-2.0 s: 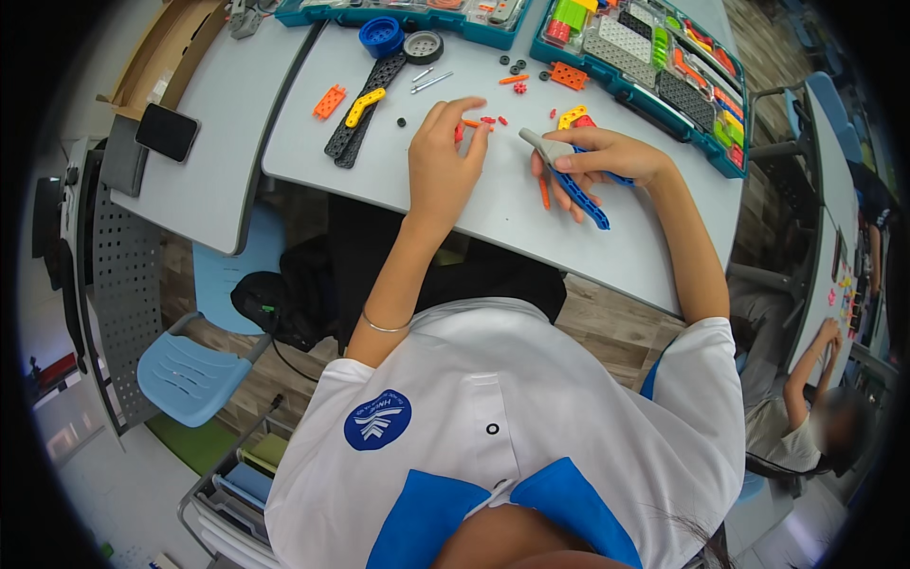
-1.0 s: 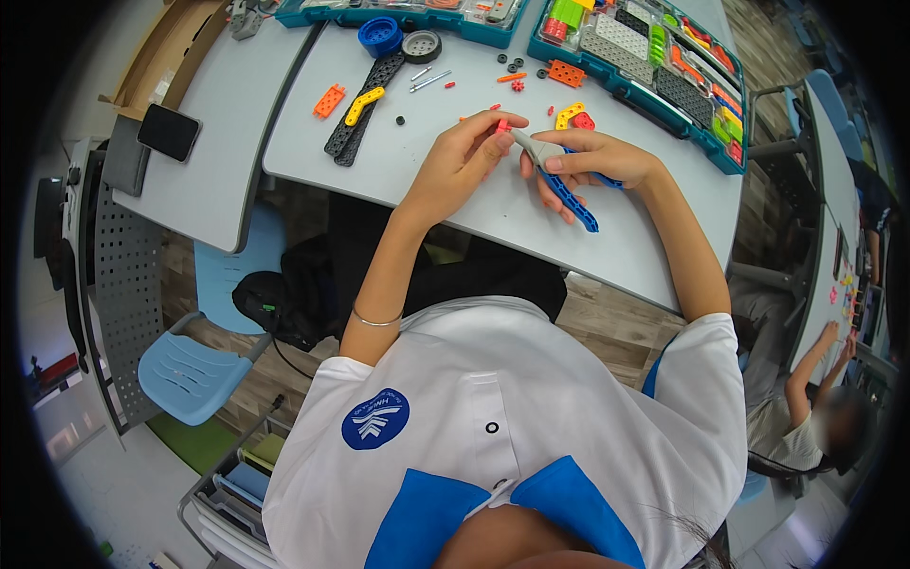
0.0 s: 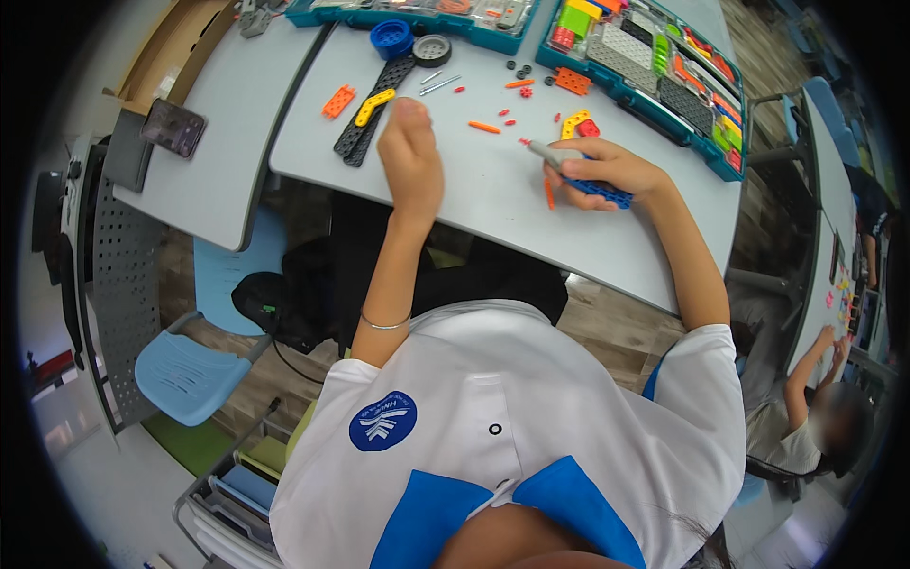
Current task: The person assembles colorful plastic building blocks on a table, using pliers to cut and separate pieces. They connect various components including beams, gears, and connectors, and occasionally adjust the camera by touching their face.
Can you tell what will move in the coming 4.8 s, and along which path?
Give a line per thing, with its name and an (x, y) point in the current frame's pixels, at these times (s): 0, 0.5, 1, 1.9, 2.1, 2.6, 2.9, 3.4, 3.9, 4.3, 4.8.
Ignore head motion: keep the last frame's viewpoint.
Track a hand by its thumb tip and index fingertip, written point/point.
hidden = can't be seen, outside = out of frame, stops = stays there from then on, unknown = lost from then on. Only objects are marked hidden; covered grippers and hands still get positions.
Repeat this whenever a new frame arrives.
gray pliers with blue handles: (573, 171) (574, 157) (571, 163) (569, 176) (569, 171) (571, 166) (579, 159) (638, 129) (609, 119) (612, 123) (606, 136)
red square block: (390, 112) (298, 105) (321, 96) stops
yellow bent beam: (573, 121) (573, 121) (573, 121) (573, 121) (573, 121) (573, 121) (573, 121) (576, 112) (580, 90) (585, 83) (588, 87)
orange rod: (485, 127) (485, 127) (485, 127) (485, 127) (491, 127) (509, 102) (516, 96) (519, 88) (522, 80) (525, 73) (525, 73)
left hand: (412, 102)/(427, 128) (316, 83)/(312, 98) (315, 80)/(314, 92) (474, 119)/(472, 109) (481, 129)/(482, 116) (511, 109)/(502, 104) (522, 97)/(510, 82) (570, 133)/(570, 107) (578, 94)/(574, 84) (582, 93)/(580, 88) (585, 97)/(594, 86)
right hand: (558, 160)/(559, 183) (568, 142)/(563, 168) (565, 150)/(561, 176) (558, 175)/(543, 192) (559, 167)/(542, 184) (568, 165)/(544, 175) (586, 158)/(553, 165) (637, 100)/(615, 108) (588, 107)/(586, 110) (594, 109)/(589, 107) (589, 120)/(583, 108)

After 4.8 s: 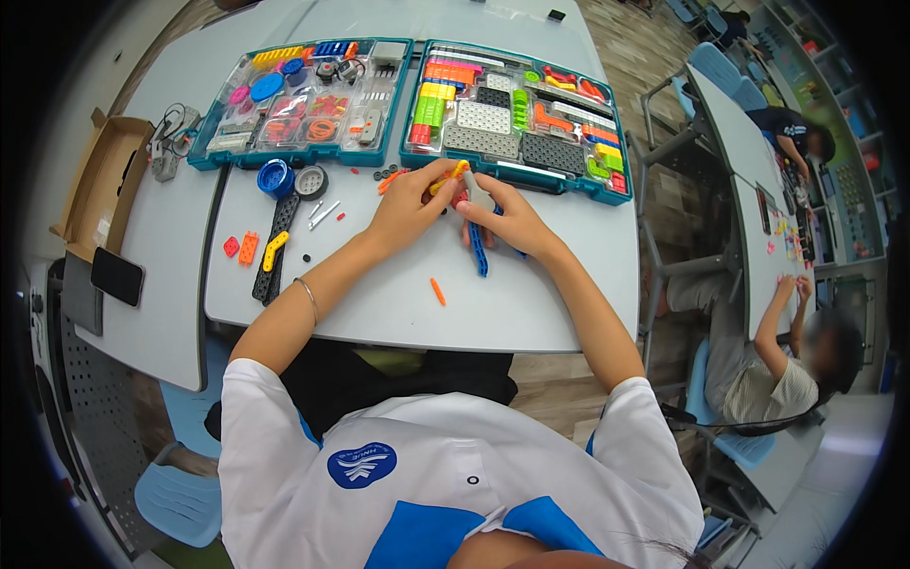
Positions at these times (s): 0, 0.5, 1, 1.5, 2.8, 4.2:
gray pliers with blue handles: (481, 213) (486, 216) (484, 216) (488, 219) (488, 222) (475, 238)
yellow bent beam: (451, 175) (457, 191) (456, 195) (463, 190) hidden (430, 190)
left hand: (453, 183)/(460, 168) (453, 188)/(458, 180) (455, 183)/(466, 169) (461, 196)/(473, 187) (460, 182)/(468, 188) (460, 192)/(455, 206)
right hand: (459, 207)/(455, 193) (461, 207)/(457, 190) (461, 214)/(458, 211) (464, 219)/(460, 210) (462, 227)/(464, 224) (452, 239)/(451, 235)

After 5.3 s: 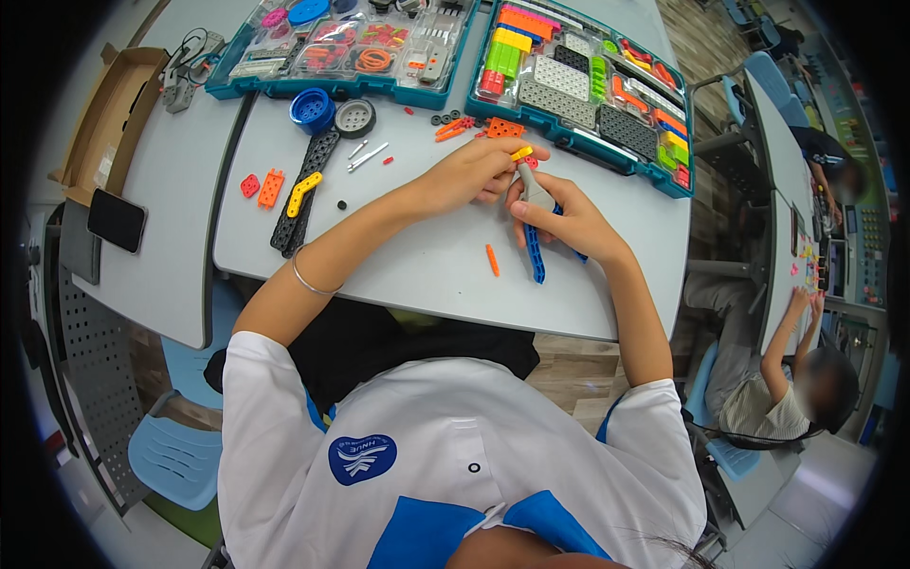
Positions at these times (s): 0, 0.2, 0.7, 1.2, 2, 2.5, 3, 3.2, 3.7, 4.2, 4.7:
gray pliers with blue handles: (537, 208) (537, 208) (545, 211) (549, 202) (551, 209) (548, 211) (547, 221) (554, 219) (549, 218) stops
yellow bent beam: (520, 154) (522, 154) (529, 157) (436, 160) (290, 184) hidden hidden hidden (355, 207) stops
left hand: (510, 155)/(547, 154) (512, 158)/(544, 160) (527, 166)/(543, 171) (533, 141)/(533, 161) (310, 171)/(304, 157) (382, 143)/(385, 117) (504, 170)/(506, 167) (487, 156)/(492, 146) (508, 178)/(533, 164) (514, 160)/(524, 144) (520, 163)/(537, 149)
right hand: (512, 206)/(507, 202) (512, 207)/(504, 200) (515, 206)/(516, 209) (521, 196)/(515, 195) (523, 200)/(522, 204) (519, 205)/(520, 210) (521, 228)/(519, 227) (528, 224)/(529, 226) (525, 220)/(524, 222) (524, 210)/(520, 215) (524, 211)/(516, 207)

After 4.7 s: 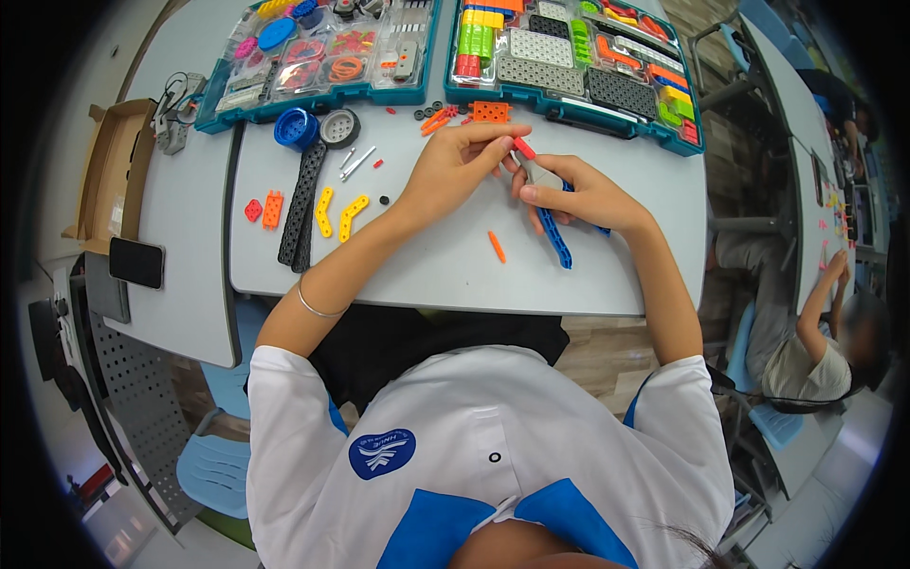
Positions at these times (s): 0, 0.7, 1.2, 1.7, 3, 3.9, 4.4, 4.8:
gray pliers with blue handles: (546, 192) (543, 206) (542, 208) (541, 204) (513, 197) (515, 145) (517, 146) (508, 142)
red square block: (523, 148) (514, 147) (516, 153) hidden (487, 146) hidden hidden hidden
left hand: (510, 145)/(527, 127) (511, 164)/(508, 153) (513, 162)/(525, 139) (512, 163)/(525, 140) (501, 141)/(505, 156) (471, 96)/(486, 115) (474, 99)/(488, 115) (463, 95)/(479, 113)
right hand: (520, 194)/(515, 191) (517, 199)/(517, 206) (513, 204)/(517, 212) (515, 201)/(513, 208) (492, 181)/(506, 173) outside outside outside

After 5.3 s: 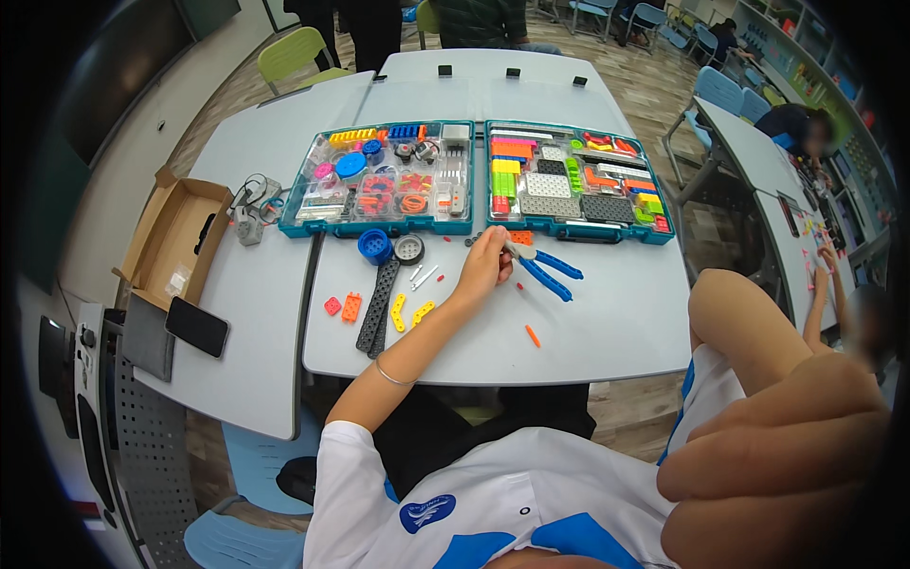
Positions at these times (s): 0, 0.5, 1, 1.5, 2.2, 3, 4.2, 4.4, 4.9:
gray pliers with blue handles: (533, 260) (531, 252) (525, 263) (515, 268) stops
left hand: (499, 227)/(510, 240) (490, 221)/(503, 233) (494, 230)/(498, 245) (462, 210)/(469, 237) (494, 230)/(490, 245) stops
right hand: (725, 512)/(749, 494) (564, 329)/(580, 303) (511, 277)/(514, 242) (506, 283)/(505, 257) (507, 282)/(511, 250) (510, 277)/(517, 250) (510, 274)/(517, 245) (511, 274)/(518, 246) (504, 278)/(509, 260)

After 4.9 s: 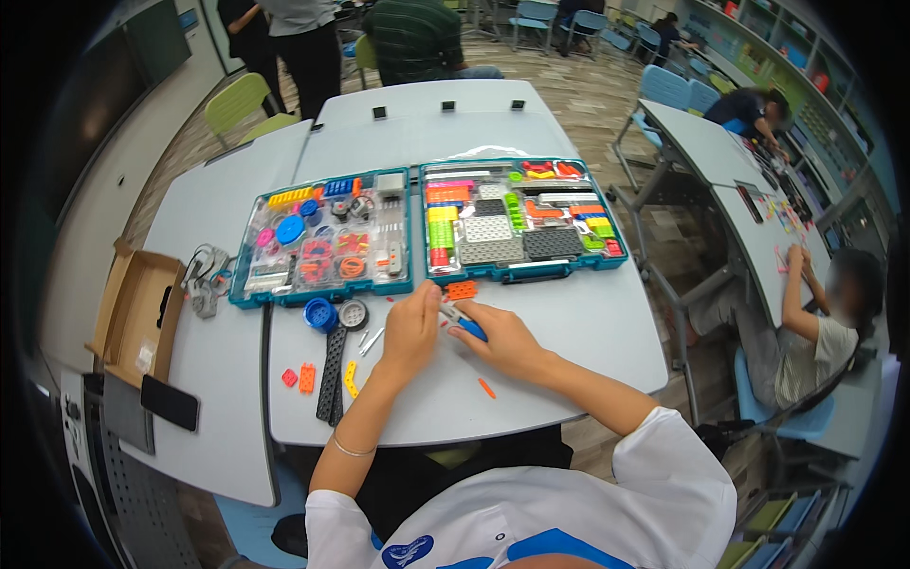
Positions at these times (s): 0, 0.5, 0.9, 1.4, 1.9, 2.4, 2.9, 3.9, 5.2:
gray pliers with blue handles: (464, 321) (447, 330) (451, 319) (447, 320) (447, 319) (443, 321) (473, 307) (500, 326) (484, 320)
left hand: (434, 288)/(435, 301) (343, 261)/(360, 285) (423, 282)/(415, 305) (415, 283)/(415, 305) (418, 286)/(422, 307) (354, 269)/(367, 288) (594, 465)/(574, 461) (537, 513)/(513, 518) (464, 397)/(459, 375)
right hand: (452, 333)/(456, 312) (438, 345)/(443, 332) (443, 332)/(450, 314) (445, 335)/(445, 308) (444, 333)/(449, 313) (437, 338)/(442, 324) (469, 319)/(468, 293) (496, 330)/(465, 307) (483, 330)/(479, 310)

